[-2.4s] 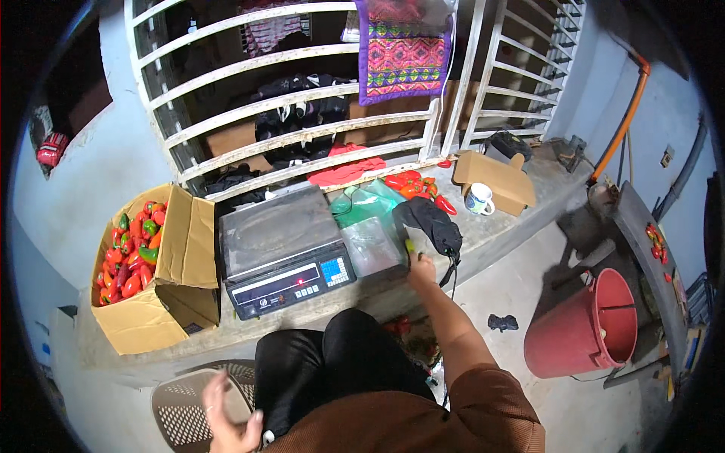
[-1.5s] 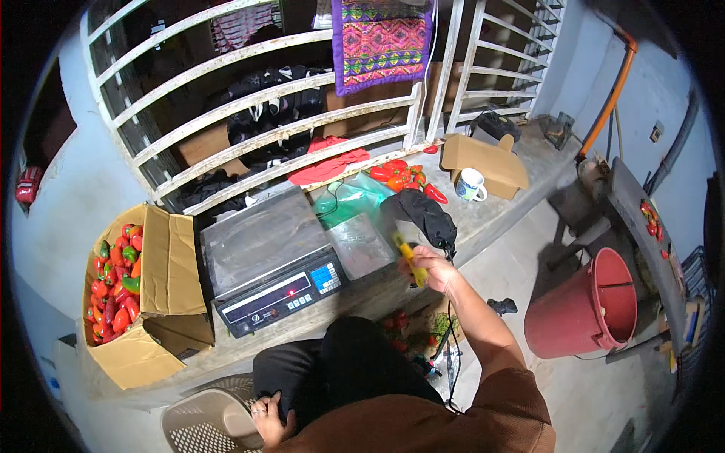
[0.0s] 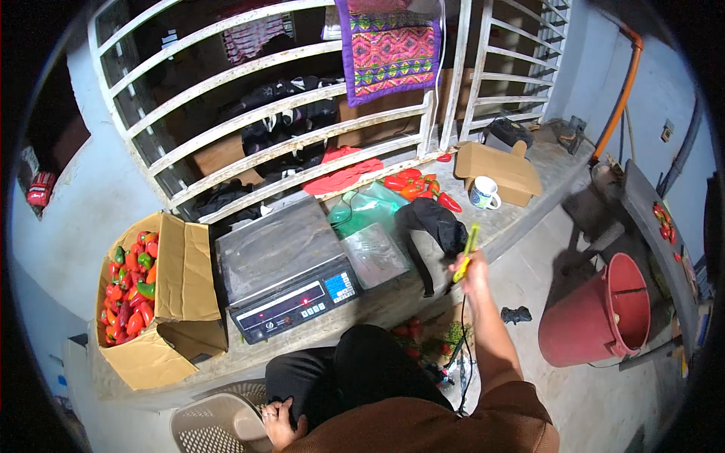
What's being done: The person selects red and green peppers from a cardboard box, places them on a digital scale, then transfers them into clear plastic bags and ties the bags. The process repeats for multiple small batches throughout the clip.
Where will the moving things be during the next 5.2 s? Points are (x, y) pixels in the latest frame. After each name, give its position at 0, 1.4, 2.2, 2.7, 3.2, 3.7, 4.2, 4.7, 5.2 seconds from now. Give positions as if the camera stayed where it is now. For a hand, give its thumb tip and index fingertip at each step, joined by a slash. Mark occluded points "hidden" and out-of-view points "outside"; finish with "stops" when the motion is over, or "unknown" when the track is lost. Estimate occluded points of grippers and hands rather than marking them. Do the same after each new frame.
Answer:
left hand: (303, 421)/(290, 402) (159, 298)/(148, 275) (171, 298)/(155, 279) (170, 301)/(160, 280) (170, 303)/(158, 293) (167, 301)/(170, 292) (167, 307)/(172, 294) (161, 240)/(134, 248) (165, 245)/(148, 246)
right hand: (472, 250)/(466, 249) (353, 362)/(348, 355) (357, 285)/(364, 276) (392, 272)/(400, 262) stops

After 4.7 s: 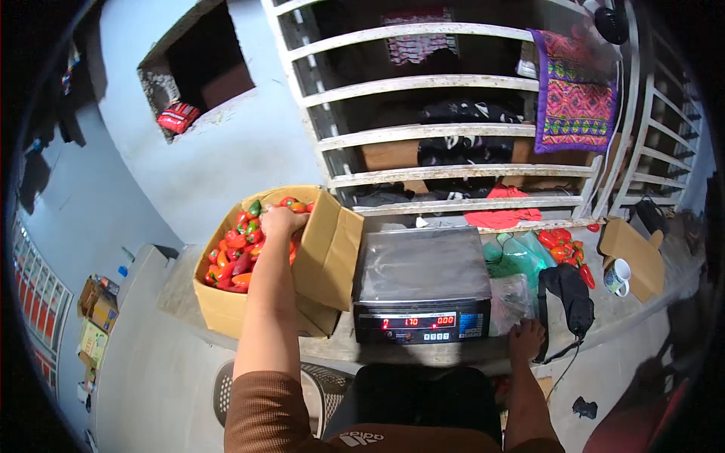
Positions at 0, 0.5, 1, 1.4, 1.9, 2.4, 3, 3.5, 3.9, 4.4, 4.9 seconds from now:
orange pepper: hidden hidden hidden hidden (324, 200) (439, 257) stops
red-orange pepper with green patch: hidden hidden hidden hidden (307, 242) (420, 276) stops
red pepper: hidden hidden hidden hidden hidden hidden hidden hidden hidden (392, 230) (392, 258)
left hand: (308, 214)/(274, 210) (311, 220)/(290, 213) (305, 233)/(294, 222) (300, 229)/(288, 224) (317, 206)/(316, 198) (439, 266)/(430, 251) (333, 205)/(328, 185) (273, 233)/(270, 226) (285, 246)/(280, 237) (387, 249)/(389, 234) (386, 289)/(376, 264)

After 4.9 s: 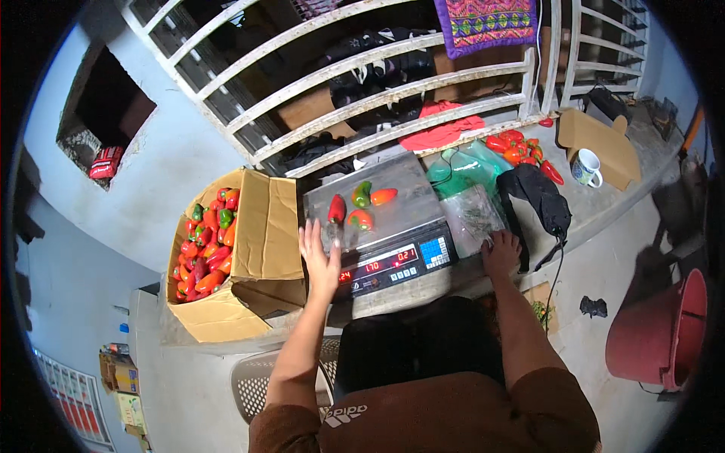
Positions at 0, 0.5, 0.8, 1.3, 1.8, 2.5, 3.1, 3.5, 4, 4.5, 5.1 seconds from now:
clear plastic bag: hidden hidden hidden (472, 217) (471, 216) (478, 270) (449, 351) (405, 384) (416, 351) (429, 337) (430, 334)
left hand: (336, 243)/(317, 221) (352, 292)/(334, 273) (394, 316)/(383, 295) (389, 311)/(379, 292) (469, 299)/(476, 271) (482, 269)/(476, 248) (439, 335)/(434, 328) (393, 347)/(391, 350) (352, 346)/(356, 341) (355, 335)/(358, 332) (360, 335)/(365, 335)
right hand: (487, 243)/(495, 234) (487, 243)/(494, 234) (488, 241)/(494, 235) (482, 244)/(481, 239) (475, 234)/(476, 227) (506, 301)/(508, 297) (449, 330)/(447, 311) (418, 348)/(412, 344) (491, 273)/(485, 282) (502, 268)/(496, 283) (493, 273)/(491, 287)

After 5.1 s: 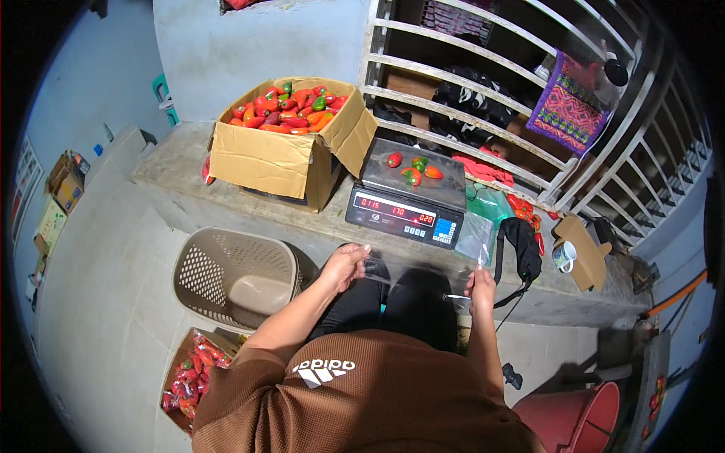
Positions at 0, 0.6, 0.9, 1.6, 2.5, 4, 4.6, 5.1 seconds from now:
red-orange pepper with green patch: (411, 176) (411, 176) (411, 176) (411, 176) (411, 176) (410, 180) (382, 249) (383, 243)
clear plastic bag: (417, 281) (417, 273) (390, 279) (390, 273) (400, 277) (398, 255) (385, 258) (388, 242)
left hand: (365, 250)/(368, 253) (375, 247)/(372, 258) (386, 254)/(385, 269) (384, 260)/(378, 260) (391, 279)/(388, 280) (379, 261)/(386, 252) (370, 253)/(375, 238) (373, 249)/(378, 232)
right hand: (478, 266)/(472, 276) (469, 257)/(478, 257) (383, 274)/(386, 277) (398, 280)/(398, 275) (417, 257)/(401, 260) (406, 180)/(418, 172) (381, 253)/(372, 241) (425, 182)/(421, 172)

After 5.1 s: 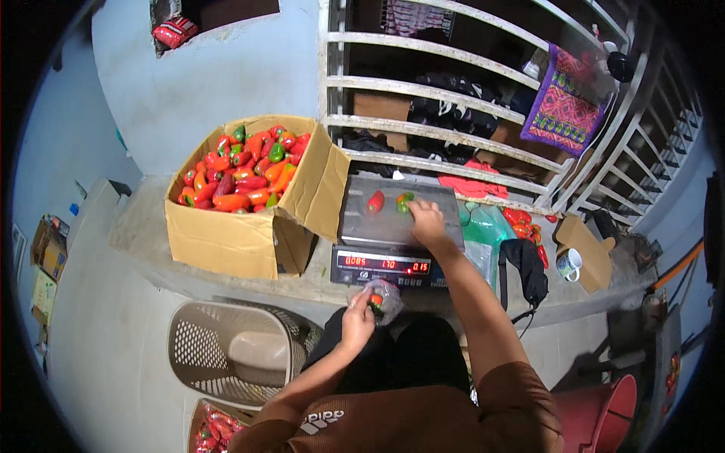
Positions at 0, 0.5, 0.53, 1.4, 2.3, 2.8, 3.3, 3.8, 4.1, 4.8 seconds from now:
orange pepper: (424, 206) (410, 212) (409, 212) (365, 300) (348, 301) (348, 312) (347, 324) (332, 324) (366, 361) (369, 449)
green pepper: (404, 202) (398, 200) (399, 200) hidden (354, 293) hidden hidden hidden (378, 364) (364, 439)
red pepper: (375, 202) (375, 202) (375, 202) (375, 202) (375, 259) (344, 291) (347, 293) (353, 297) (375, 331) (382, 408)
clear plastic bag: (382, 301) (383, 302) (383, 302) (370, 290) (354, 294) (340, 298) (350, 304) (345, 294) (370, 324) (387, 396)
left hand: (366, 308)/(369, 289) (369, 308)/(373, 291) (369, 307)/(373, 290) (355, 306)/(361, 277) (342, 294)/(352, 266) (332, 292)/(347, 268) (348, 287)/(359, 260) (325, 271)/(323, 259) (334, 295)/(325, 288) (352, 386)/(349, 372)
right hand: (412, 220)/(406, 209) (415, 217)/(408, 217) (415, 218)/(407, 218) (362, 306)/(358, 295) (383, 263)/(381, 244) (347, 297)/(347, 276) (343, 291)/(343, 280) (370, 282)/(364, 279) (410, 292)/(394, 289) (457, 361)/(459, 361)

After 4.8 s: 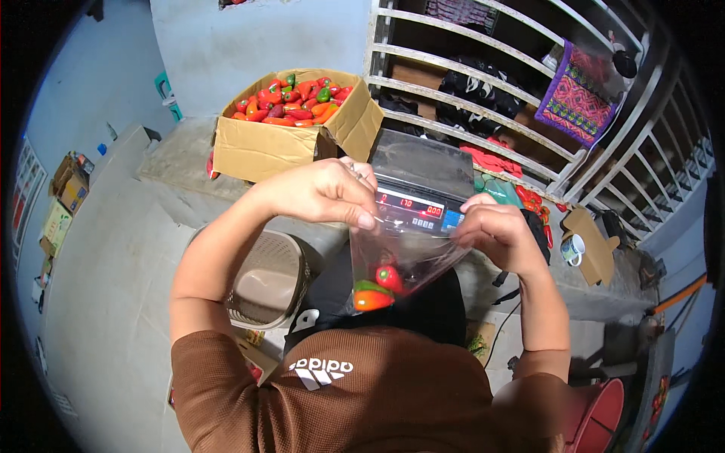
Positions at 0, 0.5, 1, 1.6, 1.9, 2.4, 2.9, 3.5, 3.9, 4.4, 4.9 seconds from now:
orange pepper: (373, 300) (385, 261) (409, 235) (402, 258) (409, 260) (395, 271) (389, 284) (396, 291) (400, 295) (415, 286) (406, 291)
green pepper: (369, 288) (394, 276) (402, 254) (389, 263) (397, 271) (405, 301) (390, 297) (374, 292) (381, 305) (396, 283) (387, 290)
red pepper: (389, 279) (414, 258) (418, 261) (421, 263) (428, 273) hidden hidden hidden hidden (440, 287) (432, 280)
clear plastic bag: (397, 258) (399, 230) (416, 218) (412, 236) (409, 248) (408, 283) (388, 275) (382, 287) (394, 286) (418, 272) (415, 267)
left hand: (370, 228)/(368, 225) (354, 221)/(367, 165) (389, 240)/(383, 245) (363, 260)/(360, 266) (364, 269)/(355, 270) (393, 288)/(395, 257) (387, 273)/(388, 272) (371, 269)/(368, 259) (380, 293)/(383, 287) (367, 277)/(377, 260) (409, 224)/(415, 224)
right hand: (460, 240)/(462, 240) (428, 208)/(448, 208) (422, 170)/(442, 183) (426, 185)/(443, 190) (414, 205)/(428, 208) (391, 240)/(407, 239) (388, 247)/(406, 245) (379, 263)/(395, 261) (395, 261)/(414, 262) (422, 243)/(434, 247) (425, 265)/(436, 255)

